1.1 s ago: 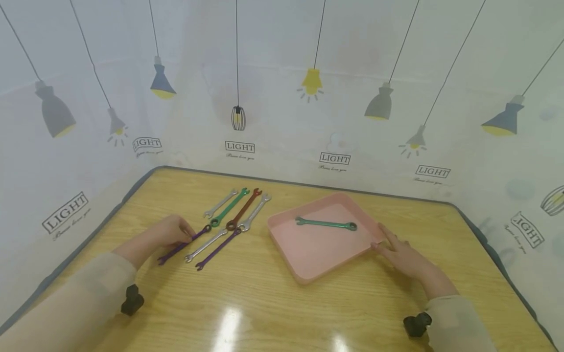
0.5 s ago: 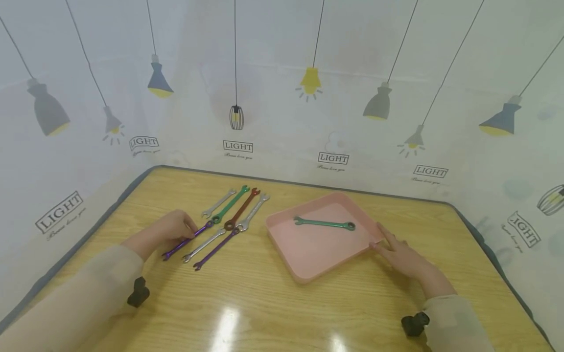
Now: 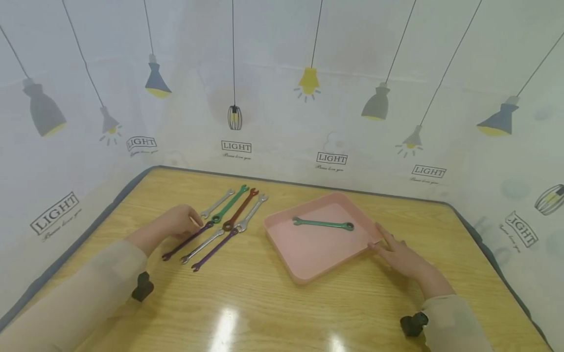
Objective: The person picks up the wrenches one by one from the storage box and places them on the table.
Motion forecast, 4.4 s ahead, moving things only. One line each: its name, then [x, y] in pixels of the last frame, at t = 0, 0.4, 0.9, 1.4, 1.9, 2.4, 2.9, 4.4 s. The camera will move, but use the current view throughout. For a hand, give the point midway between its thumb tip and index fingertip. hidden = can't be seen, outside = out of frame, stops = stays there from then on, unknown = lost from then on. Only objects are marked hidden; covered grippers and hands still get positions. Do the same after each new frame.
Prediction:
left hand: [205, 227] [225, 218] [259, 210] [287, 205] [311, 204] [331, 202] [344, 205] [328, 224]

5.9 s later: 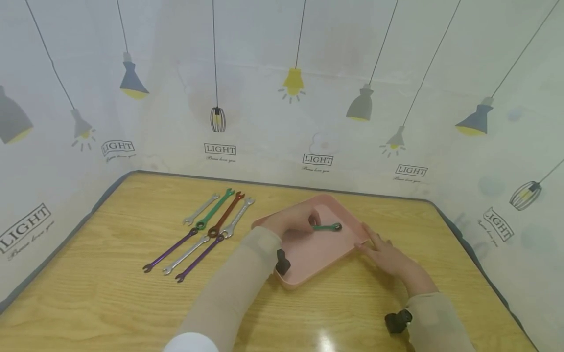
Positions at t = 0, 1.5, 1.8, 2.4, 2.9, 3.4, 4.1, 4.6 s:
green wrench: [313, 229] [294, 209] [276, 216] [238, 222] [193, 230] [163, 238] [151, 247] [151, 249]
left hand: [314, 225] [300, 207] [282, 213] [246, 220] [207, 223] [178, 231] [167, 241] [168, 242]

